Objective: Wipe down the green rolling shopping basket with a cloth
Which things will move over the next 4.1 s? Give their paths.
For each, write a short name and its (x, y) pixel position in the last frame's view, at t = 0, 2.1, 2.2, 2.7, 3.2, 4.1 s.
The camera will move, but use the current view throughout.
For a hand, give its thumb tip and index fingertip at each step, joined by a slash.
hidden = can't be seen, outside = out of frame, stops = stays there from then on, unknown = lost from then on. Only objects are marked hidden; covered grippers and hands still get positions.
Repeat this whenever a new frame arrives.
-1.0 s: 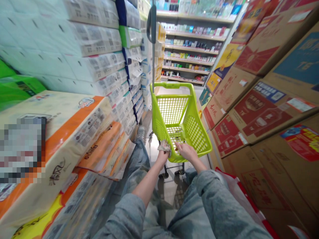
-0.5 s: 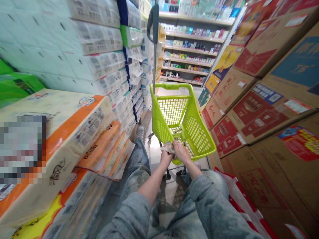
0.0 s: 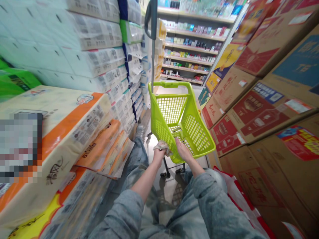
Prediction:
grey-white cleaning cloth: (162, 147) (165, 138) (165, 138) (163, 133) (165, 136) (160, 136)
left hand: (168, 147)/(166, 143) (169, 145)/(170, 141) (169, 145)/(170, 141) (171, 139)/(167, 133) (174, 141)/(171, 136) (166, 138)/(165, 136)
right hand: (176, 139)/(172, 145) (174, 142)/(172, 143) (174, 142)/(172, 144) (174, 142)/(173, 143) (176, 142)/(174, 143) (180, 144)/(179, 148)

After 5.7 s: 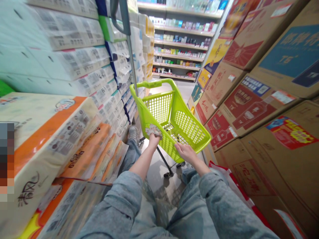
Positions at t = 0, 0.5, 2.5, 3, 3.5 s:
right hand: (175, 145)/(176, 149) (175, 145)/(176, 149) (166, 135)/(166, 130) (165, 131)/(162, 131) (164, 132)/(162, 131)

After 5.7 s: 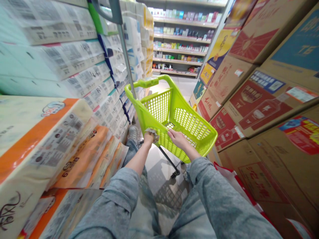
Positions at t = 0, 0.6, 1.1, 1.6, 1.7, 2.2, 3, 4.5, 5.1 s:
grey-white cleaning cloth: (152, 133) (147, 132) (148, 131) (148, 132) (151, 132) (153, 134) (158, 136) (165, 143) (165, 142)
left hand: (155, 131)/(154, 132) (152, 129)/(150, 128) (151, 130)/(150, 130) (152, 129)/(151, 129) (154, 130)/(153, 130) (159, 135)/(159, 135) (164, 137)/(163, 134) (172, 149)/(173, 147) (173, 148)/(173, 146)
right hand: (168, 133)/(166, 132) (170, 132)/(167, 131) (171, 132)/(168, 131) (170, 131)/(167, 132) (170, 131)/(168, 131) (170, 131)/(168, 132) (170, 132)/(168, 131) (178, 138)/(174, 136) (178, 141)/(174, 144)

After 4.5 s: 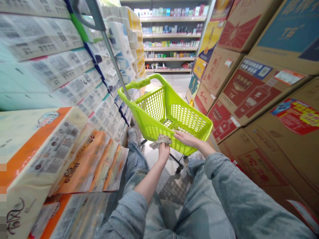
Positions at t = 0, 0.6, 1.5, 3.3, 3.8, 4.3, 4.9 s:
grey-white cleaning cloth: (162, 140) (162, 140) (168, 147) hidden (161, 142) (163, 144) (155, 133)
left hand: (170, 146)/(171, 143) (170, 144)/(170, 142) (177, 152)/(178, 150) unknown
right hand: (174, 134)/(170, 132) (173, 137)/(171, 141) (174, 136)/(170, 141) (175, 134)/(170, 141) (174, 135)/(170, 141) (174, 136)/(170, 140) (175, 134)/(172, 142)

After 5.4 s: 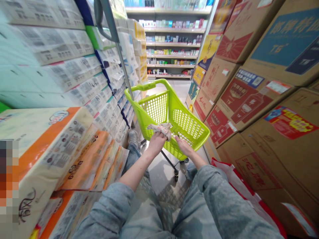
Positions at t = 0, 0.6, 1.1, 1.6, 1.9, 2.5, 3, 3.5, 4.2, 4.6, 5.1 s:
grey-white cleaning cloth: (161, 129) (169, 130) (158, 120) (157, 119) (161, 121) (162, 118) (157, 114) (157, 114) (167, 119) (163, 120) (159, 121)
left hand: (165, 140)/(168, 139) (172, 139)/(172, 138) (159, 128)/(160, 127) (159, 126)/(159, 126) (164, 129)/(164, 128) (161, 124)/(162, 123) (157, 118)/(158, 118) (159, 118)/(159, 119) (169, 125)/(168, 124) (161, 126)/(162, 125) (159, 132)/(163, 124)
right hand: (176, 136)/(172, 143) (175, 137)/(172, 144) (175, 140)/(177, 149) (176, 139)/(180, 147) (177, 138)/(179, 145) (182, 136)/(185, 144) (184, 133)/(186, 139) (186, 133)/(187, 139) (186, 130)/(185, 133) (175, 132)/(176, 136) (175, 132)/(176, 136)

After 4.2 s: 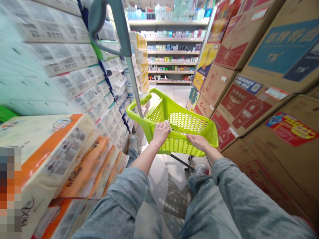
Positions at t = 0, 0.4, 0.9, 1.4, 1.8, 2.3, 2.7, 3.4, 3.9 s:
grey-white cleaning cloth: (167, 125) (163, 126) (160, 127) (153, 136) (164, 137) (148, 132) (151, 141) (150, 131) (152, 126)
left hand: (169, 131)/(169, 130) (161, 132)/(163, 130) (159, 138)/(163, 130) (154, 140)/(154, 134) (168, 138)/(170, 138) (152, 137)/(155, 137) (156, 147)/(157, 145) (152, 134)/(153, 130) (154, 133)/(157, 127)
right hand: (187, 136)/(186, 138) (176, 138)/(177, 142) stops

